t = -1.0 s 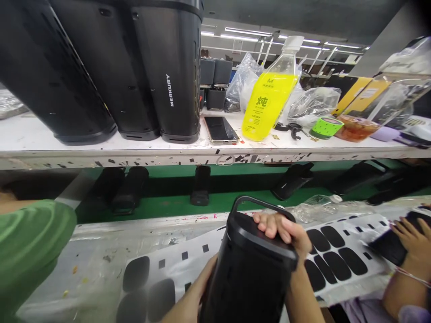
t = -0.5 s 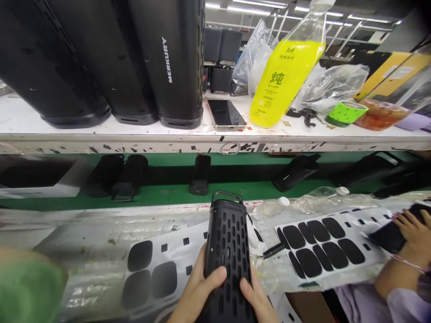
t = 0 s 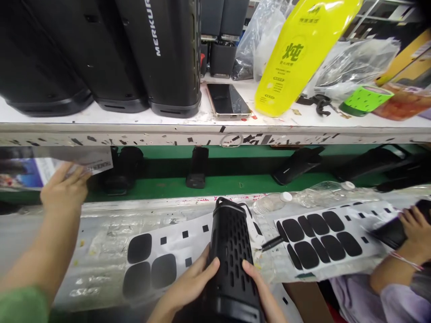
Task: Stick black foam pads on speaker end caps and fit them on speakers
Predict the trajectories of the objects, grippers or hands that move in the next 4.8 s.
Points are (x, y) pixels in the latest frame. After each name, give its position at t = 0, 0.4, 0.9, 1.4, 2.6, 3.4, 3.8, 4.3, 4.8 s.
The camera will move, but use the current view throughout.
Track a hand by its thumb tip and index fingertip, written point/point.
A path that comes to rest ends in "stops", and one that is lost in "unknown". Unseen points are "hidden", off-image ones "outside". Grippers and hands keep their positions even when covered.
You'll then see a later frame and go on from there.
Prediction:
black speaker with carry handle: (231, 265) (226, 254) (221, 274) (221, 282) (216, 294) (221, 292) (221, 293) (225, 272) (222, 236)
left hand: (218, 256)/(220, 241) (225, 252)/(196, 209) (218, 284)/(198, 222) (218, 283)/(196, 225) (216, 279)/(193, 227) (199, 256)/(197, 226) (210, 267)/(211, 236) (218, 252)/(201, 230) (219, 233)/(204, 213)

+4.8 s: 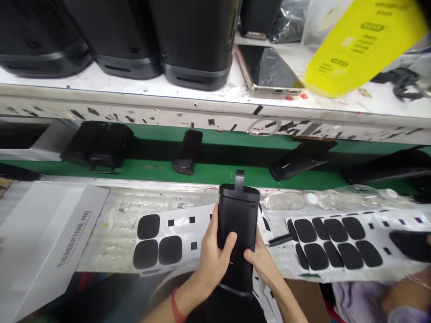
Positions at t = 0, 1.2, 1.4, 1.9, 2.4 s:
black speaker with carry handle: (237, 237) (232, 157) (237, 156) stops
left hand: (231, 230)/(215, 205) (147, 244)/(149, 245) (167, 230)/(160, 224) (224, 247)/(223, 221) (221, 237)/(224, 222)
right hand: (241, 248)/(240, 216) (232, 161)/(234, 156) (243, 216)/(244, 211) (244, 269)/(250, 236) (251, 252)/(252, 242)

